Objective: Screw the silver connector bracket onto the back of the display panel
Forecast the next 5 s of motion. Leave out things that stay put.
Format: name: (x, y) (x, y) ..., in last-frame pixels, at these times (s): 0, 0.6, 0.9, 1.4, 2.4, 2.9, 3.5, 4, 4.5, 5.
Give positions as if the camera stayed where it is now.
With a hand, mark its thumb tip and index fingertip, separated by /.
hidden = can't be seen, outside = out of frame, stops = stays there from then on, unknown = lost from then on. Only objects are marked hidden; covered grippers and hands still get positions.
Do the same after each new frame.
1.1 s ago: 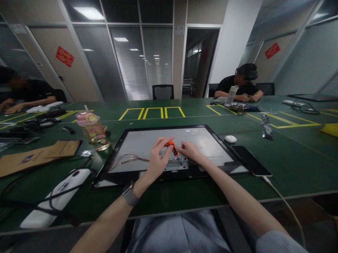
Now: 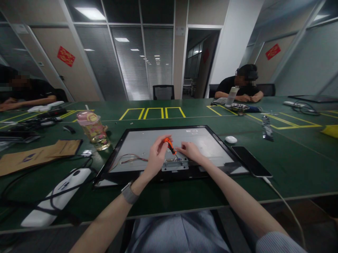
orange and black screwdriver: (172, 150) (172, 149) (169, 148) (161, 149) (165, 149) (167, 148) (163, 147) (158, 147) stops
left hand: (169, 143)/(171, 137) (166, 142)/(170, 134) (167, 140)/(164, 133) (163, 139)/(159, 135) (169, 143)/(167, 136) (166, 143)/(170, 136) (165, 140)/(163, 134) (160, 136)/(151, 135) (158, 135)/(150, 134) (161, 137)/(153, 135)

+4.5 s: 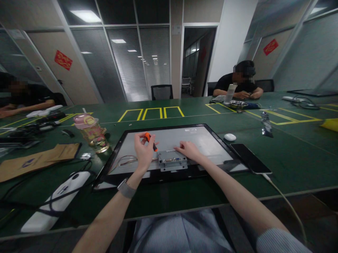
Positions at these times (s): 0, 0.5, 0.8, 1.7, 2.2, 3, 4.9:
orange and black screwdriver: (154, 146) (156, 148) (162, 150) (160, 150) (161, 149) stops
left hand: (155, 135)/(147, 134) (158, 138)/(151, 135) (164, 146)/(160, 139) (159, 138)/(161, 139) (163, 139)/(163, 134) (154, 136)/(160, 132) (155, 138)/(160, 132)
right hand: (175, 148)/(181, 150) (174, 147)/(181, 150) (175, 148)/(181, 150) (175, 147)/(181, 150) (175, 147)/(181, 150) (175, 147)/(181, 150) (184, 149)/(170, 148)

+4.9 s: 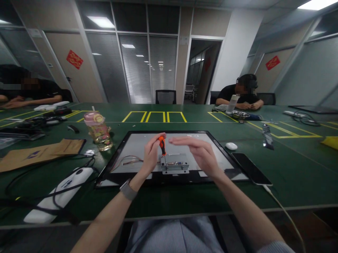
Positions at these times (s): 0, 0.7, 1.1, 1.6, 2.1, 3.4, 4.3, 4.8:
right hand: (189, 153)/(176, 150) (183, 152)/(175, 150) (182, 151)/(174, 150) (180, 151)/(174, 150) stops

